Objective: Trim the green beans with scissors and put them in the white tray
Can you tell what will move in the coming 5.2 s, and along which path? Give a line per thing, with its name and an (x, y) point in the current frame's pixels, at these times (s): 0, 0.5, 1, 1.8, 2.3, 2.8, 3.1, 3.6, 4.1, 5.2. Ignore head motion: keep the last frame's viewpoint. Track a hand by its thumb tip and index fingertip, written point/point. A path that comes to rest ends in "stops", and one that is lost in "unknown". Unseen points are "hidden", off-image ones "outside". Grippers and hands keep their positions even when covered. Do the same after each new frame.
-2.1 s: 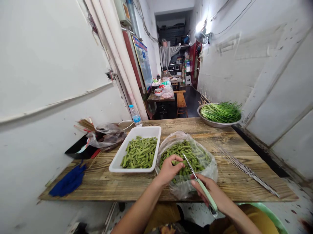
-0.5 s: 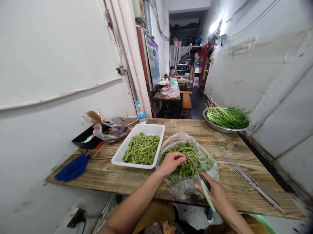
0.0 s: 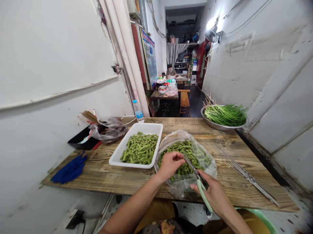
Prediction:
scissors with pale green handle: (199, 179) (197, 180) (196, 182) (202, 185) (200, 182) (199, 181) (201, 182) (198, 181) (205, 184) (196, 181)
handful of green beans: (180, 159) (176, 158) (178, 162) (174, 154) (182, 161) (180, 163) (177, 158) (179, 163) hidden (180, 163)
left hand: (185, 161)/(183, 159) (180, 155)/(176, 157) (182, 157)/(177, 160) (177, 155)/(177, 153) (185, 161)/(185, 165) (186, 165)/(184, 165) (182, 158)/(179, 158) (184, 162)/(181, 160) (184, 156)/(185, 155) (185, 164)/(184, 169)
right hand: (193, 183)/(195, 170) (191, 183)/(192, 177) (189, 182)/(188, 181) (196, 185)/(194, 185) (194, 185)/(194, 174) (195, 184)/(194, 181) (196, 182)/(191, 180) (192, 181)/(191, 184) (199, 183)/(197, 182) (190, 182)/(190, 176)

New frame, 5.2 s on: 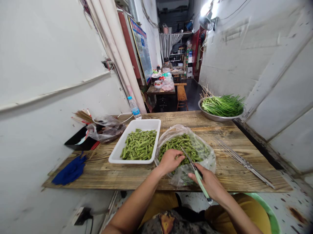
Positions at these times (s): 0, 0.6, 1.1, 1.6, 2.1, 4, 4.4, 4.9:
scissors with pale green handle: (196, 172) (197, 171) (198, 172) (206, 178) (215, 186) (201, 175) stops
handful of green beans: (180, 156) (178, 155) (169, 151) hidden hidden hidden hidden hidden
left hand: (185, 156)/(184, 161) (183, 151)/(180, 154) (171, 146)/(171, 148) (151, 147)/(153, 144) (148, 126)/(143, 121) (188, 154)/(185, 154) (188, 159)/(190, 162) (189, 161)/(189, 166)

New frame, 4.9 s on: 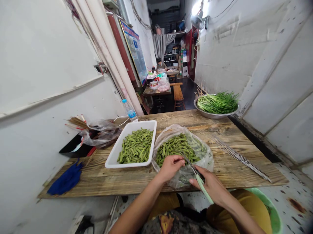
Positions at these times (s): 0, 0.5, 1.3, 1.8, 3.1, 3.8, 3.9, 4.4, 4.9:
scissors with pale green handle: (197, 175) (208, 171) (200, 171) (197, 170) (210, 173) (200, 173) (199, 172) (196, 174) (196, 170)
handful of green beans: (180, 161) (176, 156) (180, 153) (175, 152) (183, 159) (177, 154) (176, 154) (178, 158) (168, 152)
left hand: (185, 162)/(185, 166) (181, 152)/(180, 151) (185, 154)/(186, 157) (180, 149)/(179, 152) (187, 160)/(186, 161) (181, 150)/(182, 151) (182, 153)/(183, 153) (184, 158)/(184, 163) (175, 148)/(173, 150)
right hand: (191, 179)/(190, 166) (202, 174)/(200, 165) (195, 173)/(195, 163) (192, 174)/(193, 166) (204, 177)/(202, 168) (195, 177)/(193, 168) (194, 176)/(192, 167) (190, 176)/(190, 167) (191, 172)/(188, 169)

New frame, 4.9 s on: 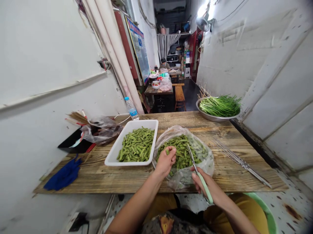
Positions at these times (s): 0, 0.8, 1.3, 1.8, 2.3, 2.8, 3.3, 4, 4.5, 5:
scissors with pale green handle: (198, 172) (203, 174) (211, 176) (200, 173) (201, 173) (198, 175) (211, 172) (206, 174) (201, 174) (199, 173)
handful of green beans: (170, 152) (175, 154) (178, 154) (180, 153) (177, 152) (179, 156) hidden hidden hidden hidden
left hand: (178, 149)/(175, 150) (180, 149)/(179, 148) (190, 147)/(190, 147) (187, 157)/(187, 159) (183, 153)/(184, 151) (188, 156)/(184, 157) (151, 140)/(148, 133) (193, 155)/(193, 156) (190, 159)/(187, 161) (186, 152)/(181, 153)
right hand: (192, 174)/(189, 170) (196, 176)/(194, 173) (205, 176)/(202, 171) (195, 176)/(192, 168) (196, 172)/(191, 170) (191, 176)/(190, 178) (206, 170)/(201, 168) (200, 176)/(198, 171) (195, 178)/(195, 178) (193, 173)/(190, 173)

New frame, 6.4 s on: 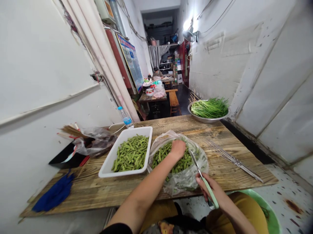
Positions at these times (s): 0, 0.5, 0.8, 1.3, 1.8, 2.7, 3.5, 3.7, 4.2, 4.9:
scissors with pale green handle: (202, 177) (199, 175) (194, 174) (191, 176) (191, 176) (198, 174) (193, 176) (193, 176) (194, 174) (195, 174)
handful of green beans: (177, 155) (178, 156) (178, 159) (178, 162) (173, 159) (170, 148) (178, 158) (177, 159) (175, 155) (167, 155)
left hand: (186, 149)/(185, 149) (181, 156)/(182, 159) (181, 159)/(181, 163) (182, 163)/(181, 166) (178, 157)/(176, 159) (174, 150)/(176, 148) (182, 160)/(184, 162) (183, 161)/(184, 163) (178, 154)/(177, 155) (172, 149)/(171, 149)
right hand: (196, 178)/(196, 178) (192, 177)/(191, 176) (188, 175)/(187, 176) (185, 177)/(183, 178) (185, 176)/(182, 178) (193, 174)/(190, 175) (187, 179)/(186, 173) (188, 178)/(185, 177) (189, 174)/(186, 177) (191, 174)/(188, 175)

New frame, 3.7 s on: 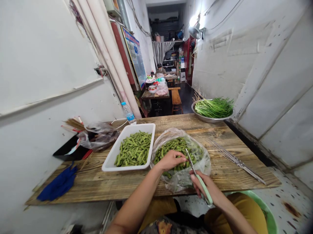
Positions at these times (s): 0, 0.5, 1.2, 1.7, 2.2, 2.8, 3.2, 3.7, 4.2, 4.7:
scissors with pale green handle: (197, 175) (198, 173) (199, 173) (203, 174) (203, 173) (198, 175) (198, 172) (198, 170) (202, 173) (200, 172)
handful of green beans: (181, 157) (179, 153) (170, 153) (178, 152) (186, 152) (180, 155) (180, 153) (177, 152) (175, 145) (179, 151)
left hand: (187, 159)/(188, 161) (183, 152)/(181, 153) (176, 147)/(175, 147) (186, 153)/(187, 153) (191, 153)/(191, 154) (188, 160)/(187, 159) (185, 154)/(183, 153) (181, 152)/(180, 151) (180, 146)/(179, 148) (183, 152)/(184, 152)
right hand: (191, 176)/(188, 175) (193, 173)/(190, 176) (194, 172)/(191, 173) (198, 173)/(194, 175) (197, 174)/(196, 171) (192, 177)/(192, 174) (193, 173)/(191, 174) (192, 171)/(192, 175) (197, 172)/(194, 173) (194, 174)/(192, 171)

